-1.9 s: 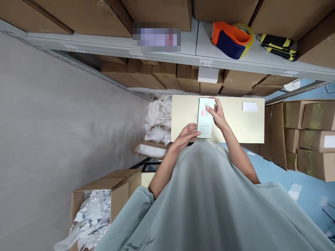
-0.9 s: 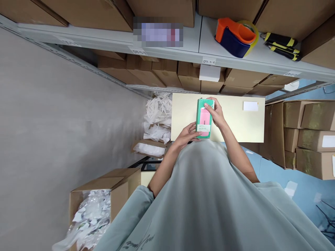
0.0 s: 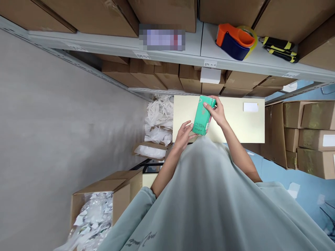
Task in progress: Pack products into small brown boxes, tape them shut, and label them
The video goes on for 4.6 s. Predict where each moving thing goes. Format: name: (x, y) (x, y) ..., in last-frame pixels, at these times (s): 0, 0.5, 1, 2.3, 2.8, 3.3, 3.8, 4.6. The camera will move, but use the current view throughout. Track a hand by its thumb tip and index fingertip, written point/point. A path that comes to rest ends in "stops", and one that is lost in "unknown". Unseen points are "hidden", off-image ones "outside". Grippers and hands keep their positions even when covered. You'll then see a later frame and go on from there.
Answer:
green and pink product box: (203, 115) (193, 118) (186, 132) (180, 109) stops
right hand: (203, 103)/(206, 98) (190, 133)/(190, 120) (192, 146)/(185, 145) (182, 104)/(183, 97) (174, 130)/(173, 122) (162, 205)/(161, 197) outside outside

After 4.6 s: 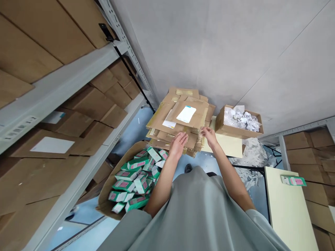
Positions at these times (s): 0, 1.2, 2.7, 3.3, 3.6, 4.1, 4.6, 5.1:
small brown cardboard box: (188, 114) (290, 184) (316, 220) (319, 225) (316, 223) (320, 225) (313, 226) (313, 220)
left hand: (183, 133)/(182, 132) (296, 175)/(288, 168) (313, 205)/(315, 206) (313, 221)/(312, 215) (307, 209)/(311, 206) (311, 212)/(312, 212) (301, 212)/(303, 213) (300, 206)/(302, 208)
right hand: (200, 127)/(203, 131) (329, 219)/(321, 216) outside/(324, 239) outside/(332, 240) (326, 239)/(322, 236) (322, 238)/(319, 236) (315, 241)/(310, 240) (311, 232)/(309, 230)

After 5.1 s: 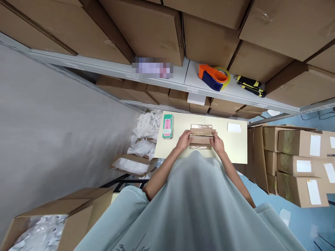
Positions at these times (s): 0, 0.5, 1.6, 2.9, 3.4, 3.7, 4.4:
orange and blue tape dispenser: (213, 77) (213, 77) (206, 102) (197, 136) (204, 136) (205, 141) (203, 136)
left hand: (192, 138)/(194, 134) (194, 129)/(195, 127) (201, 113)/(200, 111) (188, 128)/(189, 129) (190, 143)/(194, 142) (183, 147)/(187, 147) (186, 133)/(185, 135)
right hand: (211, 138)/(211, 133) (210, 128)/(211, 122) (204, 110)/(207, 105) (197, 146)/(198, 137) (203, 147)/(204, 144) (210, 151)/(210, 150) (204, 141)/(211, 141)

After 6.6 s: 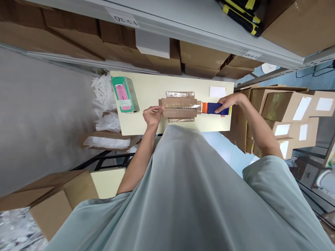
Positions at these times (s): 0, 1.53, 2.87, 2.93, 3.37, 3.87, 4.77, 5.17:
small brown cardboard box: (180, 107) (180, 107) (180, 107) (180, 107) (171, 110) (172, 109) (174, 102) (174, 104)
orange and blue tape dispenser: (215, 109) (212, 111) outside stops
left hand: (163, 107)/(163, 108) (157, 109)/(157, 110) (144, 104)/(140, 95) (143, 110)/(140, 103) (160, 112)/(154, 107) (157, 107)/(155, 109) (154, 120)/(158, 116) (156, 119)/(158, 120)
right hand: (214, 117)/(220, 116) (206, 118)/(207, 115) (180, 74)/(185, 52) (182, 95)/(187, 80) (177, 114)/(183, 105) (179, 112)/(183, 109) (191, 121)/(189, 119) (186, 118)/(187, 117)

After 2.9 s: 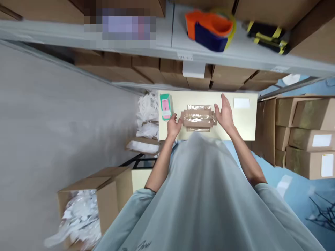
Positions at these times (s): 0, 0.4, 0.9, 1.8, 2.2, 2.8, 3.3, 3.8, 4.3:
small brown cardboard box: (198, 118) (199, 118) (199, 118) (203, 110) (202, 113) (203, 106) (203, 116) (203, 109) (203, 110)
left hand: (181, 117)/(178, 112) (192, 119)/(187, 115) (190, 115)/(188, 117) (187, 126)/(190, 122) (188, 125)/(189, 126) (190, 109)/(188, 107) (188, 116)/(187, 113) (196, 115)/(198, 111) (194, 123)/(195, 118)
right hand: (216, 103)/(219, 92) (207, 120)/(212, 113) (208, 119)/(210, 116) (217, 127)/(216, 125) (213, 124)/(213, 124) (213, 112)/(216, 108) (217, 117)/(221, 111) (210, 109)/(206, 106) (212, 106)/(210, 97)

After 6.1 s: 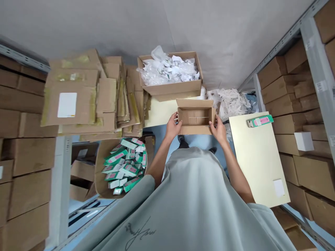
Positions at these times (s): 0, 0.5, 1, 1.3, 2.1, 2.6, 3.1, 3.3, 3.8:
small brown cardboard box: (195, 117) (171, 106) (160, 97) stops
small wad of bubble wrap: hidden hidden (180, 69) (185, 69) (163, 96) (167, 100) (161, 96) stops
left hand: (181, 120)/(178, 112) (163, 112)/(160, 104) (146, 91)/(145, 86) (162, 75)/(164, 71) (166, 99)/(165, 97) (157, 101)/(159, 97) (142, 82)/(143, 78) (144, 85)/(146, 81) (147, 90)/(149, 87)
right hand: (210, 121)/(214, 114) (187, 109)/(191, 102) (182, 72)/(183, 63) (185, 69)/(183, 64) (166, 98)/(163, 95) (171, 100)/(168, 98) (169, 74)/(166, 74) (171, 75)/(167, 73) (160, 77)/(157, 76)

